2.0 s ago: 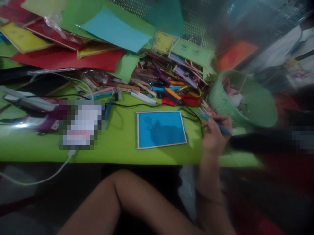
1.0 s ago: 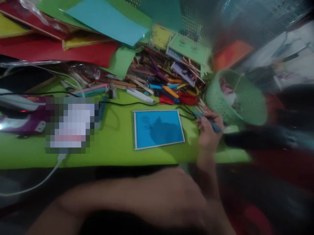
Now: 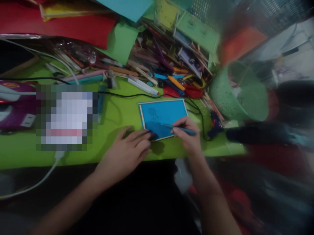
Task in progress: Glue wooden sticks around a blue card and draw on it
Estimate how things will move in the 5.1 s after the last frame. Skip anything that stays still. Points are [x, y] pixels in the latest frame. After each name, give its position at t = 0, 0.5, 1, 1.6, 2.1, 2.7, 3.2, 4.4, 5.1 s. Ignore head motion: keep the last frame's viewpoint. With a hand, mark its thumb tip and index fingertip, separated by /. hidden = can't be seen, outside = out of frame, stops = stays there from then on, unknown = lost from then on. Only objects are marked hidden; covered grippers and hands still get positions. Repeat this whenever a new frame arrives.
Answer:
blue pen: [181, 129] [176, 131] [177, 133] [177, 131] [177, 132] [176, 133] [177, 131] [180, 133] [187, 126]
right hand: [173, 128]/[175, 126] [169, 129]/[173, 130] [169, 131]/[173, 131] [171, 129]/[175, 130] [169, 130]/[173, 131] [169, 131]/[173, 132] [170, 129]/[174, 130] [173, 130]/[177, 131] [180, 123]/[185, 124]

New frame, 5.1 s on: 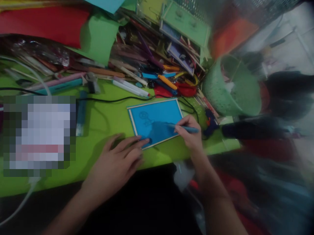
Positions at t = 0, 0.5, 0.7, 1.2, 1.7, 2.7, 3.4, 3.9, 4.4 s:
blue pen: [183, 128] [180, 128] [179, 129] [179, 129] [182, 129] [180, 131] [180, 134] [181, 131] [181, 131]
right hand: [175, 126]/[180, 126] [172, 127]/[176, 128] [172, 128]/[176, 128] [172, 128]/[176, 129] [175, 127]/[178, 128] [172, 129]/[176, 130] [172, 133]/[176, 134] [173, 129]/[177, 130] [174, 129]/[178, 130]

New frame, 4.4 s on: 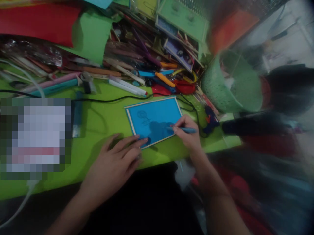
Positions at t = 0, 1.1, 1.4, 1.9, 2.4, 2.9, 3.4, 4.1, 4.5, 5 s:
blue pen: [180, 129] [182, 129] [181, 128] [184, 128] [183, 128] [182, 129] [197, 124] [200, 126] [193, 132] [192, 133]
left hand: [141, 157]/[140, 157] [141, 157]/[140, 158] [141, 158]/[139, 157] [140, 158]/[139, 158] [140, 158]/[139, 158] [141, 158]/[139, 158] [140, 158]/[139, 158] [130, 147]/[137, 134] [169, 132]/[161, 133] [180, 130]/[170, 132]
right hand: [173, 127]/[177, 128] [174, 127]/[178, 128] [174, 126]/[178, 127] [176, 126]/[180, 127] [175, 126]/[179, 127] [174, 127]/[178, 128] [192, 120]/[195, 121] [207, 124]/[200, 124] [202, 131]/[198, 131] [205, 132]/[200, 132]

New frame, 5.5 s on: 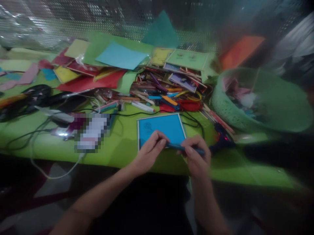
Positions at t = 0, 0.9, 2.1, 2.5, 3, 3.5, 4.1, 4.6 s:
blue pen: [184, 148] [125, 102] [130, 107] stops
left hand: [167, 139]/[167, 143] [123, 103]/[124, 100] [134, 133]/[139, 130] [139, 137]/[144, 130] [137, 138]/[138, 139] [139, 144]/[141, 146] [138, 147]/[141, 150] [138, 146]/[139, 150]
right hand: [186, 146]/[184, 147] [185, 147]/[188, 135] [182, 151]/[181, 150] [180, 151]/[179, 149] [180, 151]/[179, 149] [180, 149]/[182, 148] [179, 146]/[180, 147] [176, 144]/[179, 143]

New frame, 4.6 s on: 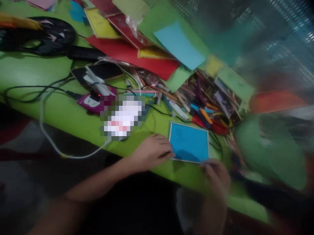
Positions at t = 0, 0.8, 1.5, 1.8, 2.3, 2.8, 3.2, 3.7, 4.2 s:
blue pen: [148, 108] [144, 111] [167, 153] [176, 160] [192, 166] [249, 174] [205, 139] [197, 136] [196, 136]
left hand: [176, 154]/[171, 157] [174, 188]/[162, 178] [167, 148]/[166, 157] [177, 164]/[172, 159] [178, 163]/[167, 162] [175, 156]/[163, 158] [175, 165]/[175, 160] [174, 165]/[171, 164] [171, 166]/[170, 165]
right hand: [205, 163]/[205, 162] [145, 122]/[141, 121] [173, 153]/[167, 147] [179, 163]/[176, 161] [193, 170]/[188, 155] [227, 157]/[214, 158] [198, 134]/[197, 135] [193, 134]/[196, 137] [192, 134]/[194, 137]

